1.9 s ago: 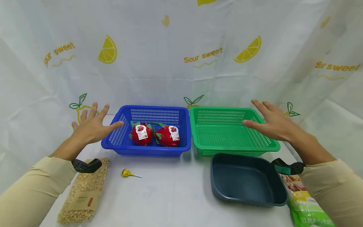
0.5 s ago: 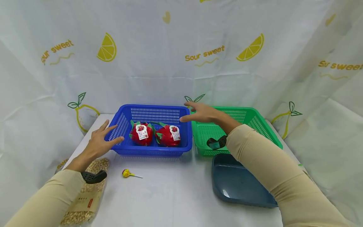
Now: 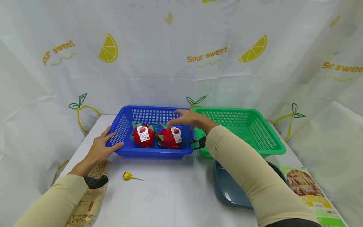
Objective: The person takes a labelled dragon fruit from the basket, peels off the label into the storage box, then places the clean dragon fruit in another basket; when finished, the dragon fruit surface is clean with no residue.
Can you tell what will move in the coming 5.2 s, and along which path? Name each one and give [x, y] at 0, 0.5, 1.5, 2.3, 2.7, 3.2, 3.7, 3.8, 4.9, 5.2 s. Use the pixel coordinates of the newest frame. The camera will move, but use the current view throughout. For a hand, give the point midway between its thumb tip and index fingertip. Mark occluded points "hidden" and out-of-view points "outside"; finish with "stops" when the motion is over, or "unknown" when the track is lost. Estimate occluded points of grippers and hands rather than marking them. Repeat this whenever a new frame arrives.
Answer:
red dragon fruit: [170, 137] [170, 137] [170, 138] [170, 130] [172, 130] [174, 161] [171, 184] [172, 185] [174, 184] [175, 184]
white fruit label sticker: [177, 135] [177, 135] [178, 138] [173, 121] [181, 122] [188, 158] [182, 180] [182, 181] [183, 177] [183, 176]
right hand: [174, 118] [170, 122] [171, 134] [171, 126] [176, 124] [180, 156] [176, 181] [176, 181] [181, 179] [181, 179]

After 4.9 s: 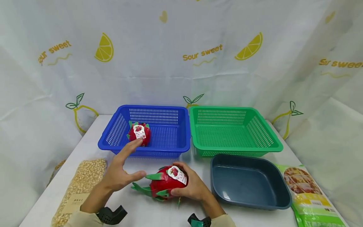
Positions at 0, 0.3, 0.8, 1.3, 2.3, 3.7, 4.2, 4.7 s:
white fruit label sticker: [178, 175] [177, 174] [177, 174] [177, 172] [177, 173] [227, 185] stops
left hand: [148, 158] [163, 168] [173, 176] stops
right hand: [176, 177] [176, 177] [177, 175] [180, 161] [179, 169] [233, 182] [228, 179] [240, 165]

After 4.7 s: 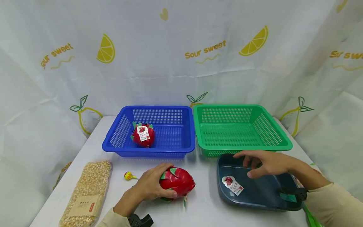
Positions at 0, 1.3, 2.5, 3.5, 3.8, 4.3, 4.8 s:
red dragon fruit: [176, 182] [177, 182] [243, 124] [251, 137] stops
left hand: [179, 179] [180, 179] [247, 120] [254, 132] [250, 125] [202, 113] [150, 120]
right hand: [247, 165] [287, 141] stops

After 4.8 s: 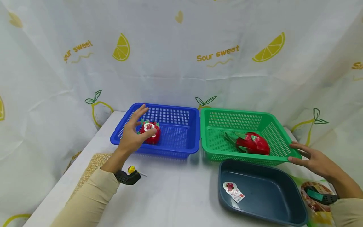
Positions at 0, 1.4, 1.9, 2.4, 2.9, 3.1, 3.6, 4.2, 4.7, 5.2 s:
red dragon fruit: [150, 133] [150, 133] [150, 133] [150, 133] [150, 133] [149, 132] [149, 133] [152, 129] [162, 125] [175, 166]
white fruit label sticker: [150, 129] [150, 129] [150, 129] [150, 129] [150, 129] [149, 130] [149, 128] [150, 123] [166, 119] [183, 163]
left hand: [156, 118] [127, 133] stops
right hand: [294, 151] [291, 135] [238, 123] [181, 120] [157, 124] [155, 126] [151, 128] [152, 126] [166, 120] [182, 162]

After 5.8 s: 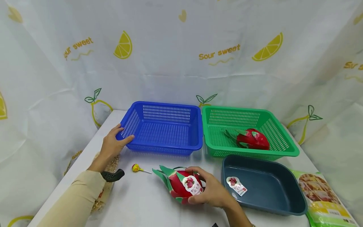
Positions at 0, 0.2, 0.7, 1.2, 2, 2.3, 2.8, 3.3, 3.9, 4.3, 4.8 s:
white fruit label sticker: [192, 185] [190, 186] [191, 179] [192, 178] [192, 178] [191, 178] [192, 178] [192, 178] [218, 166] [249, 180] [251, 182]
left hand: [131, 131] [130, 131] [131, 129] [159, 157] [187, 182] stops
right hand: [191, 185] [190, 183] [195, 177] [196, 176] [196, 175] [195, 166] [188, 173] [191, 175] [225, 160] [258, 175] [259, 182]

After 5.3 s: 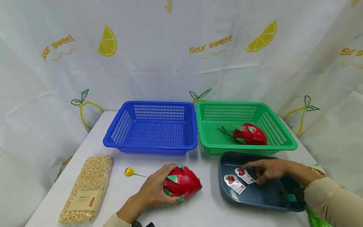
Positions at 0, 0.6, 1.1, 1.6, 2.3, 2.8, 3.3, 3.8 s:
red dragon fruit: [182, 183] [182, 183] [182, 183] [182, 184] [184, 184] [198, 159] [223, 122] [224, 131]
left hand: [183, 184] [183, 184] [183, 184] [184, 184] [187, 185] [201, 161] [227, 122] [228, 131]
right hand: [254, 178] [247, 176] [251, 171] [282, 143] [293, 144] stops

